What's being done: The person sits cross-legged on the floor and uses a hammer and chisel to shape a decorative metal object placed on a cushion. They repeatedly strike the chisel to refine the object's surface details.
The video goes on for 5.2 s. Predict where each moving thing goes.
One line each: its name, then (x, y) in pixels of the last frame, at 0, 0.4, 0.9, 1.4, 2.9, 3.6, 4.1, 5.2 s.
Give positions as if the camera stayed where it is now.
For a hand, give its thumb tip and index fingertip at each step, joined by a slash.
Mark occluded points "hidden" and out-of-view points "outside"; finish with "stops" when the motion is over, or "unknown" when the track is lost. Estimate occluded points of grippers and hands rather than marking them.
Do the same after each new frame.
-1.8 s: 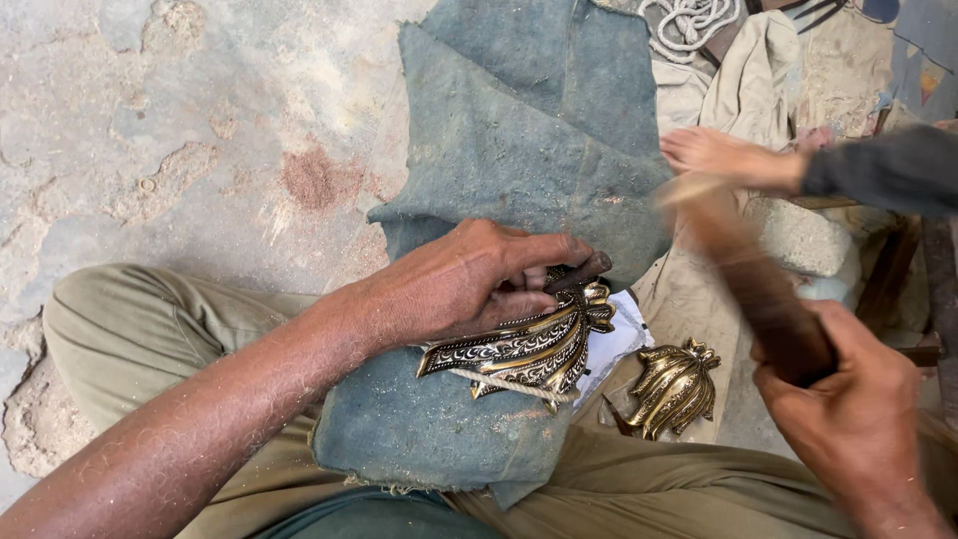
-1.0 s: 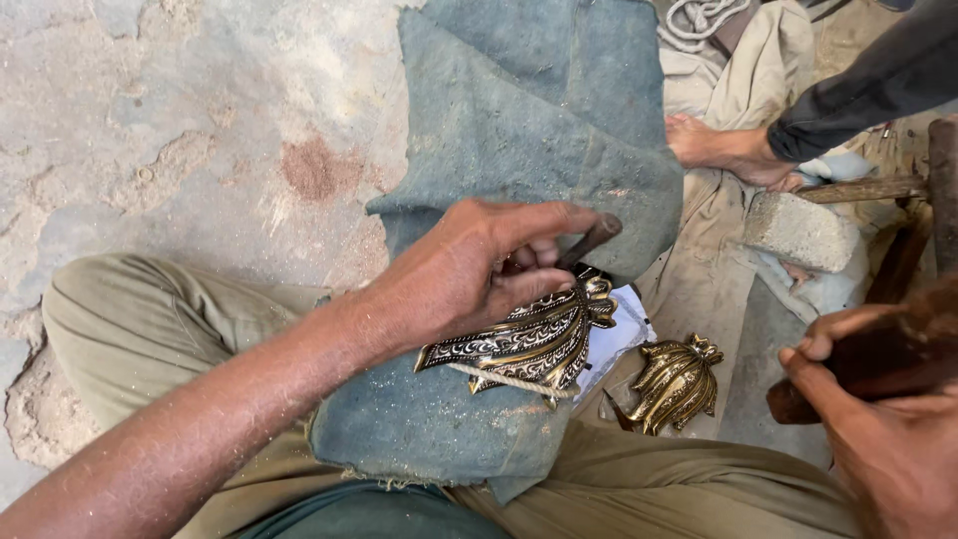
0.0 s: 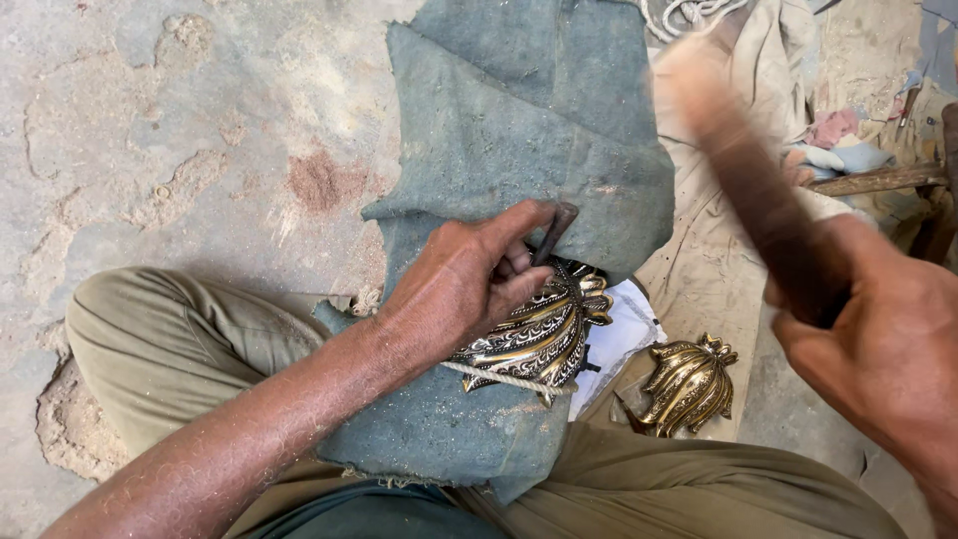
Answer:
wooden mallet stick: (763, 202) (784, 196) (725, 250) (731, 261) (873, 217) (730, 263) (773, 250) (779, 283)
small metal chisel: (551, 237) (556, 242) (563, 248) (569, 251) (573, 238) (580, 235) (582, 241) (596, 260)
left hand: (544, 280)/(551, 221) (548, 287)/(560, 229) (549, 293)/(567, 233) (555, 294)/(584, 231) (566, 274)/(577, 218) (566, 273)/(578, 220) (565, 282)/(588, 223) (572, 299)/(613, 244)
right hand: (779, 301)/(779, 266) (775, 322)/(774, 283) (753, 314)/(771, 275) (770, 347)/(772, 316) (787, 338)/(812, 299) (788, 352)/(781, 308) (764, 350)/(775, 313) (763, 383)/(775, 351)

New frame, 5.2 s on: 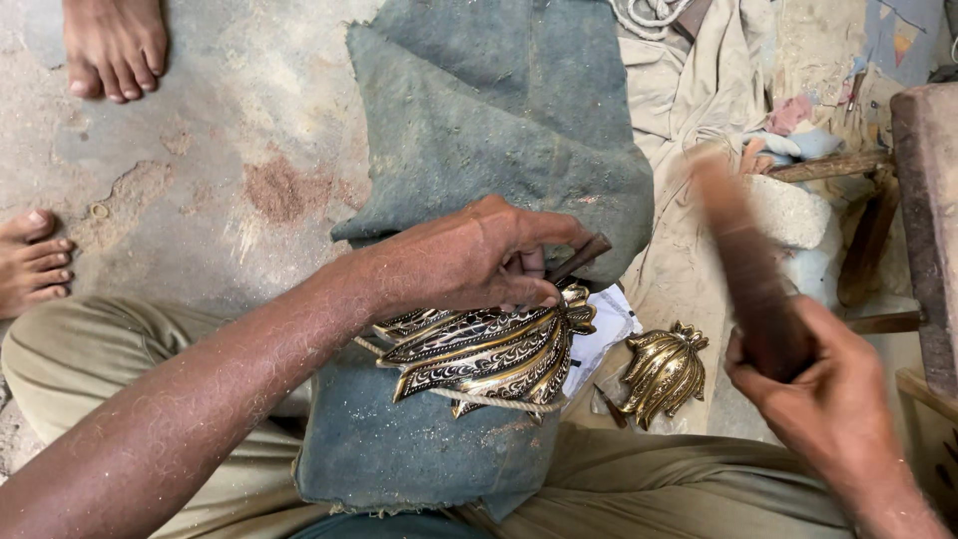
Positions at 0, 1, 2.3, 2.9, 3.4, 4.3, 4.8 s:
wooden mallet stick: (751, 273) (735, 305) (767, 211) (697, 255) (697, 230) (685, 249) (740, 243)
small metal chisel: (579, 259) (590, 259) (573, 221) (581, 232) (580, 240) (584, 248) (589, 250)
left hand: (558, 299)/(596, 241) (560, 296)/(599, 236) (563, 259)/(565, 216) (566, 269)/(581, 216) (567, 275)/(590, 218) (565, 283)/(593, 224) (569, 290)/(597, 231)
right hand: (740, 370)/(750, 339) (748, 365)/(763, 332) (736, 326)/(770, 246) (713, 343)/(734, 251) (709, 334)/(727, 252) (701, 346)/(724, 263) (700, 342)/(733, 249)

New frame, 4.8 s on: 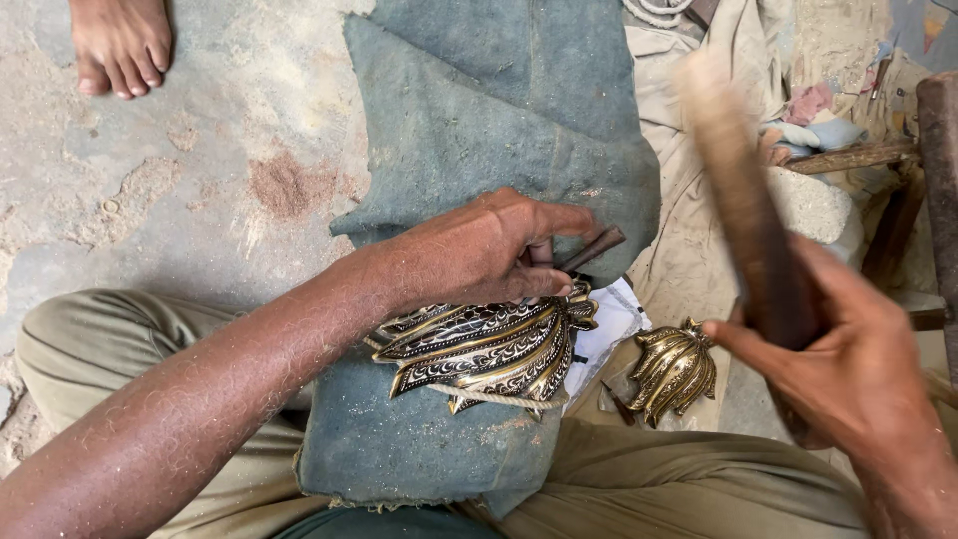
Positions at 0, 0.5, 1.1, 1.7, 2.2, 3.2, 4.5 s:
wooden mallet stick: (753, 240) (905, 302) (711, 318) (764, 295) (713, 336) (723, 324) (696, 368)
small metal chisel: (590, 252) (575, 240) (593, 245) (604, 251) (606, 259) (608, 266) (615, 273)
left hand: (569, 293)/(598, 231) (571, 275)/(597, 202) (574, 281)/(603, 218) (581, 289)/(617, 227) (583, 297)/(625, 237) (576, 303)/(625, 245) (577, 306)/(625, 274)
right hand: (711, 344)/(746, 246) (823, 318)/(850, 290) (719, 409)/(740, 333) (697, 375)/(722, 315) (690, 404)/(721, 338) (694, 408)/(717, 349) (683, 461)/(716, 372)

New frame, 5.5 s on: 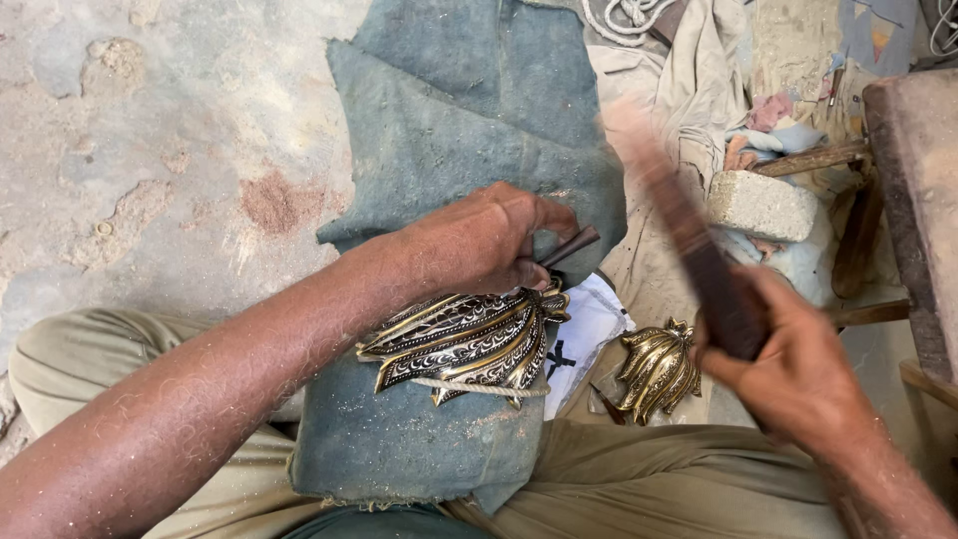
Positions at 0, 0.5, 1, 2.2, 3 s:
wooden mallet stick: (700, 258) (818, 233) (758, 235) (688, 258) (792, 230)
small metal chisel: (567, 250) (566, 253) (557, 241) (533, 236) (530, 251)
left hand: (542, 286)/(573, 228) (541, 290)/(572, 234) (535, 279)/(553, 221) (524, 278)/(533, 225) (521, 286)/(524, 244)
right hand: (699, 358)/(710, 296) (717, 345)/(756, 290) (707, 334)/(735, 265) (767, 345)/(750, 296) (730, 346)/(741, 306)

